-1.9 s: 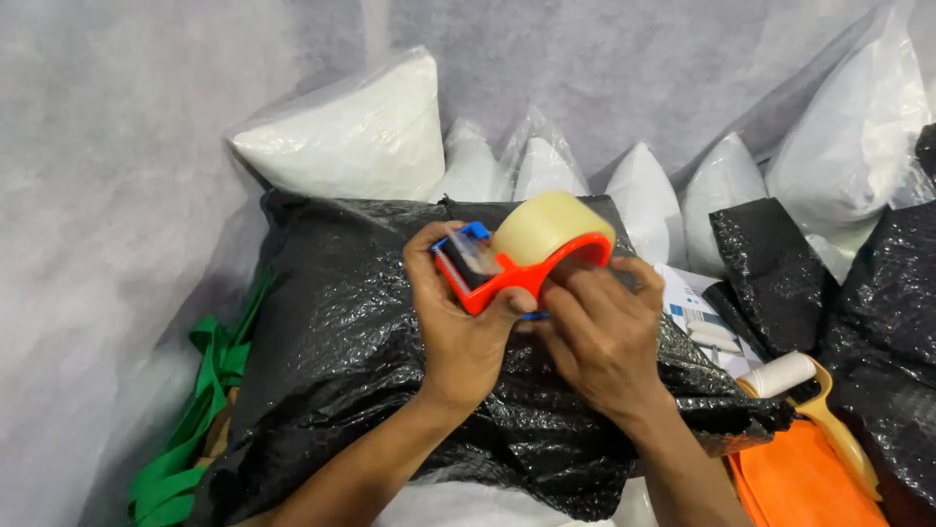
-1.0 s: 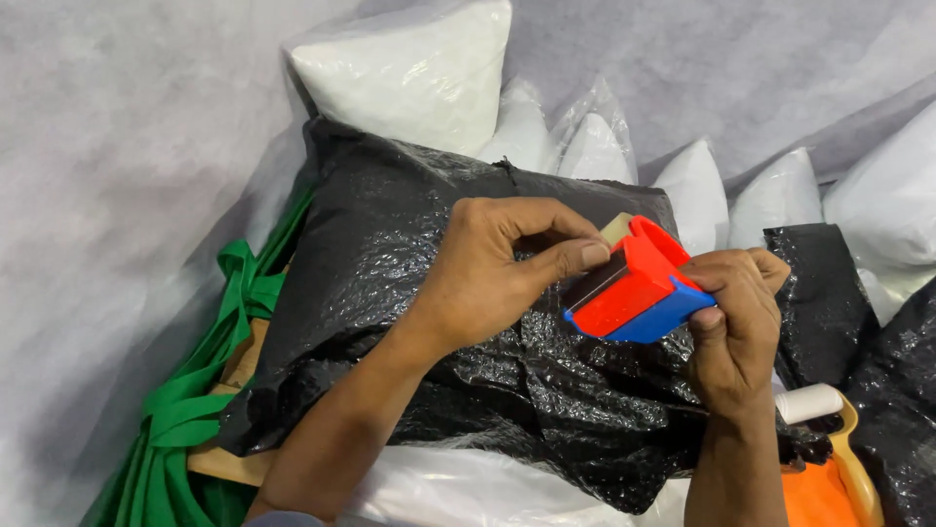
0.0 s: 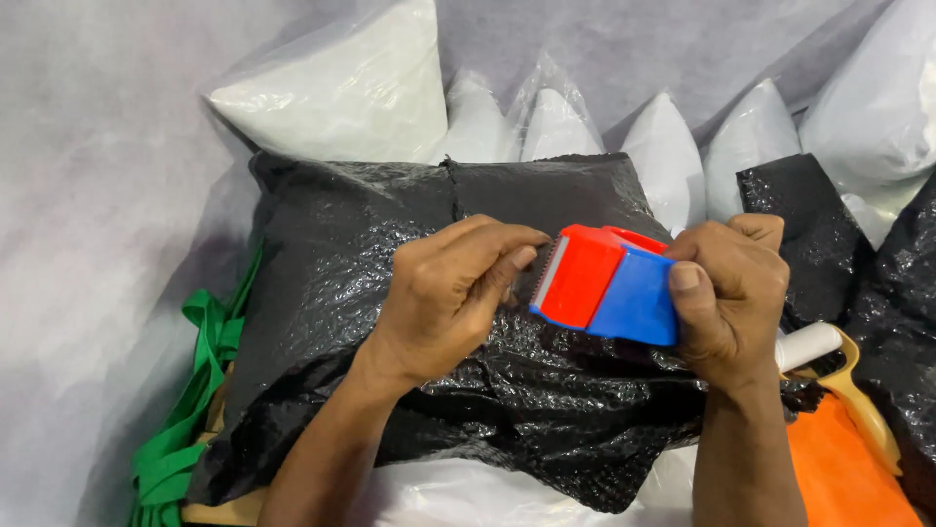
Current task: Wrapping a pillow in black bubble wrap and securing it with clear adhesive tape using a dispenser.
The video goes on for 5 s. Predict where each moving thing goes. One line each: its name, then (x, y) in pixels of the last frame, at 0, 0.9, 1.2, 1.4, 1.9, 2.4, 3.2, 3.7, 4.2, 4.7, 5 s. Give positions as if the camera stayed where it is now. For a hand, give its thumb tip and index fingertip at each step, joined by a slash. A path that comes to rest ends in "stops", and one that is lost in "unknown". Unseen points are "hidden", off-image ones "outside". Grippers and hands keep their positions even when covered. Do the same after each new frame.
red and blue tape dispenser: (611, 287) (601, 271) (604, 275) (600, 269) (559, 283) (598, 250) (862, 507) (835, 465) (856, 476) stops
piece of clear tape: hidden hidden hidden hidden hidden (375, 265) (460, 255) (638, 359) (638, 397) (681, 504) (582, 483)
left hand: (525, 250)/(540, 238) (521, 234)/(541, 225) (520, 245)/(531, 233) (514, 230)/(529, 222) (533, 230)/(535, 224) (397, 227)/(407, 220) (470, 270)/(472, 217) (629, 382)/(661, 301) (620, 404)/(690, 331) (599, 355)/(625, 290) (590, 373)/(617, 324)
right hand: (687, 263)/(670, 296) (696, 231)/(658, 271) (686, 231)/(654, 266) (682, 233)/(660, 271) (680, 244)/(673, 299) (663, 216)/(672, 255) (922, 523)/outside (862, 479)/(902, 459) (647, 402)/(646, 384) outside/(696, 523) (614, 515)/(600, 501)

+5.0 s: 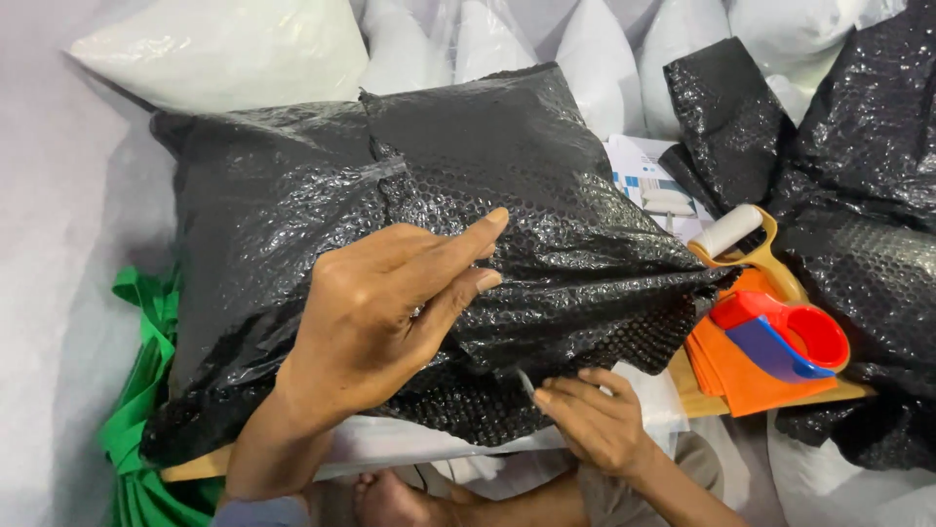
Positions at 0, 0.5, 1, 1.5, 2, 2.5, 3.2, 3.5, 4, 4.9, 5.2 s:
pillow wrapped in black bubble wrap: (409, 256) (403, 227) (396, 224) (401, 221) (404, 217) (405, 218) (410, 220) (403, 214) (403, 209) (401, 212) (408, 208)
piece of clear tape: (525, 384) (488, 260) (481, 242) hidden hidden hidden (413, 243) (421, 239) (442, 257) stops
left hand: (490, 276)/(497, 223) (494, 382)/(454, 289) (444, 274)/(431, 258) (438, 243)/(431, 238) (436, 242)/(422, 243) (433, 242)/(420, 245) (432, 241)/(418, 246) (432, 240)/(416, 241) (370, 338)/(373, 318) (194, 368)/(150, 357) (178, 341)/(183, 348)
right hand: (556, 405)/(542, 396) (514, 280)/(505, 258) (494, 255)/(492, 221) (490, 236)/(507, 187) (483, 220)/(496, 190) (454, 238)/(453, 236) (456, 233)/(490, 187) (463, 208)/(487, 193) (472, 325)/(489, 237) (674, 278)/(673, 257) (674, 244)/(673, 279)

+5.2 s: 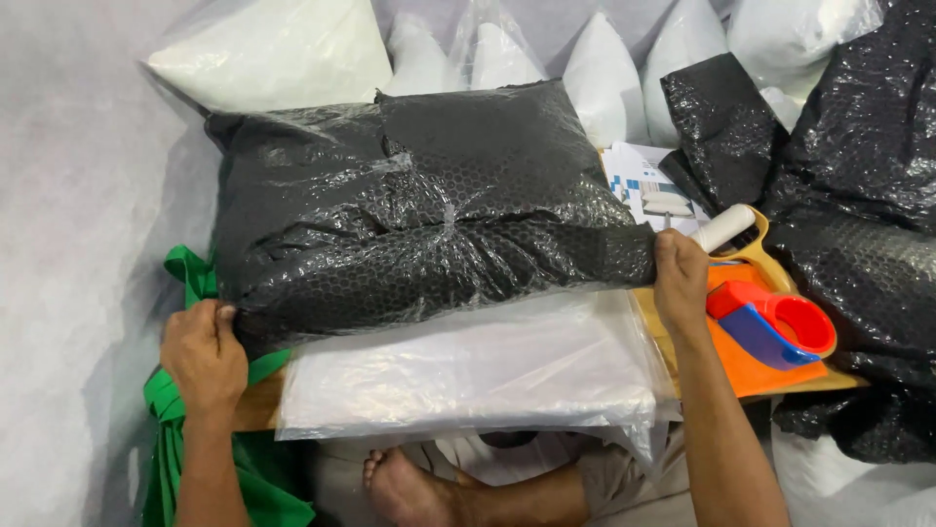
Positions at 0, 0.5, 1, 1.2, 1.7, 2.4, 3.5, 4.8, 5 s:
pillow wrapped in black bubble wrap: (424, 208) (420, 212) (417, 211) (419, 209) (439, 212) (501, 271) (466, 267) (480, 202) (454, 234)
left hand: (221, 308)/(225, 315) (210, 305)/(188, 281) (242, 312)/(186, 303) (239, 282)/(229, 287) (282, 275)/(267, 295) (309, 279)/(295, 276) (253, 340)/(268, 284) (340, 162)/(381, 148) (384, 147)/(404, 138)
right hand: (662, 232)/(663, 265) (642, 222)/(648, 230) (588, 169)/(595, 154) (584, 154)/(588, 164) (591, 199)/(598, 208) (656, 332)/(662, 342) (621, 347)/(628, 299) (480, 374)/(523, 346) (445, 387)/(483, 359)

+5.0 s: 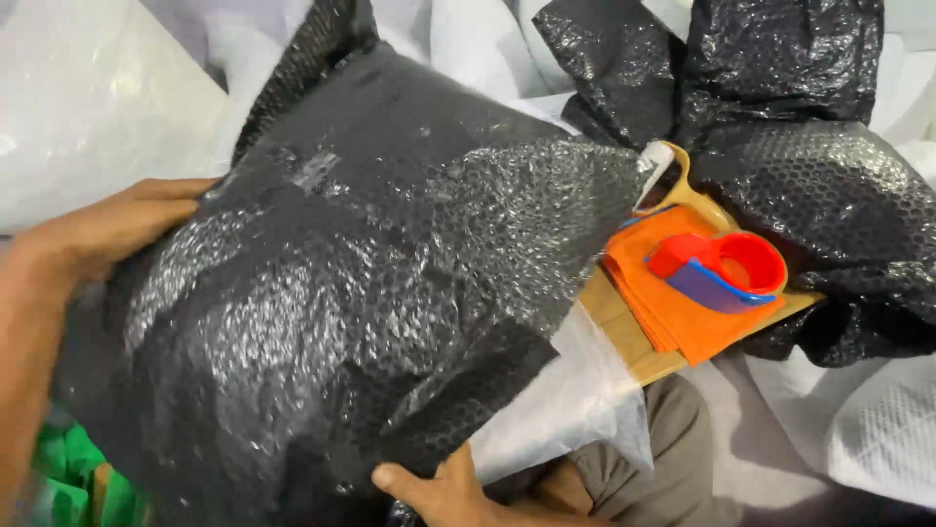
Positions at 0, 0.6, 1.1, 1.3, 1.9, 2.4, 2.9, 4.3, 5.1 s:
pillow wrapped in black bubble wrap: (344, 285) (323, 281) (324, 285) (332, 282) (332, 281) (317, 280) (310, 276) (288, 290) (312, 272)
left hand: (210, 214)/(240, 188) (463, 376)/(484, 285) (444, 370)/(488, 303) (428, 354)/(483, 309) (445, 357)/(445, 340) (455, 353)/(434, 334) (445, 345)/(425, 336) (412, 335)/(415, 332) (415, 316)/(420, 306)
right hand: (389, 469)/(429, 405) (508, 346)/(510, 318) (528, 344)/(527, 350) (510, 351)/(510, 358) (473, 325)/(479, 328) (457, 317)/(476, 318) (456, 317)/(475, 317) (422, 312)/(431, 317) (447, 292)/(448, 301)

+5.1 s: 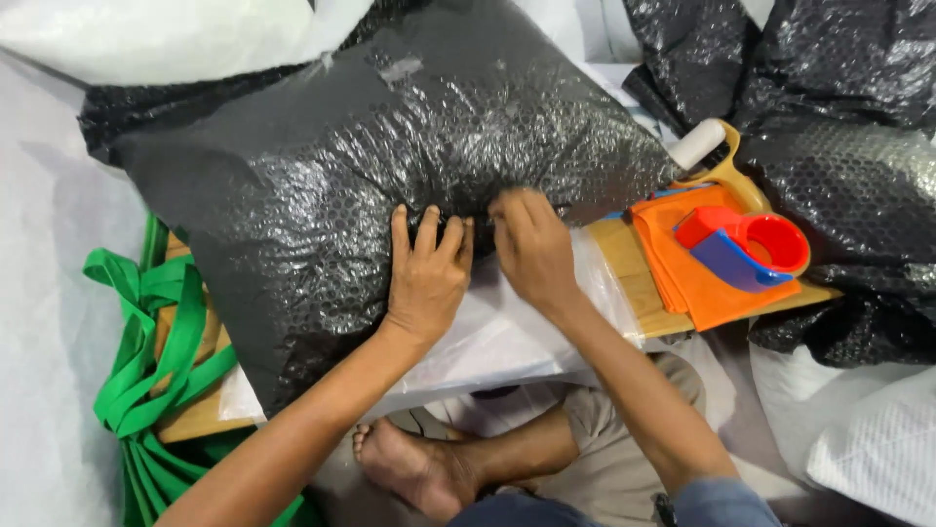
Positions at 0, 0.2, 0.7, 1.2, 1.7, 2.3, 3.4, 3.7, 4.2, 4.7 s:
left hand: (462, 232)/(469, 223) (460, 237)/(469, 220) (449, 257)/(463, 226) (397, 298)/(407, 260) (464, 274)/(469, 252) (475, 265)/(487, 258) (480, 269)/(488, 264) (471, 267)/(484, 258) (473, 268)/(484, 260) (479, 271)/(485, 268)
right hand: (494, 218)/(494, 225) (494, 262)/(482, 255) (503, 271)/(475, 241) (493, 266)/(480, 239) (491, 271)/(487, 263) (495, 269)/(486, 272) (492, 269)/(488, 275) stops

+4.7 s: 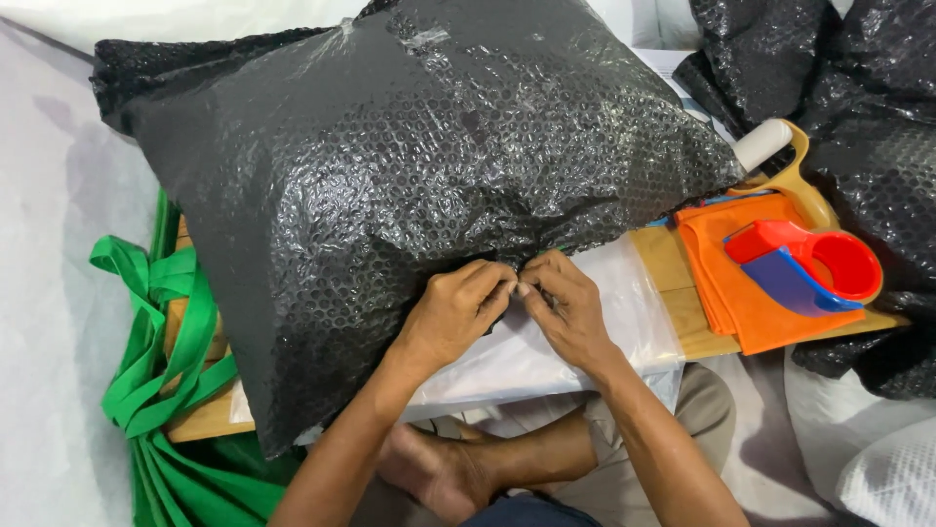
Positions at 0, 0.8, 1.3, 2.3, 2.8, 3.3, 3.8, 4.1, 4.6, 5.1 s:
pillow wrapped in black bubble wrap: (409, 173) (416, 171) (416, 168) (418, 167) (424, 168) (415, 173) (401, 176) (389, 179) stops
left hand: (509, 283)/(516, 279) (493, 285)/(496, 289) (493, 288)/(497, 289) (507, 280)/(503, 284) (503, 273)/(496, 283) (496, 268)/(510, 255) (478, 265)/(490, 230) (499, 294)/(479, 228) (465, 270)/(484, 245) (462, 268)/(480, 244)
right hand: (520, 281)/(516, 291) (520, 288)/(525, 300) (523, 285)/(526, 299) (523, 277)/(521, 283) (537, 277)/(534, 255) (527, 281)/(527, 287) (520, 260)/(522, 263) (489, 226)/(499, 229) (483, 213)/(494, 217) (487, 201)/(497, 178)

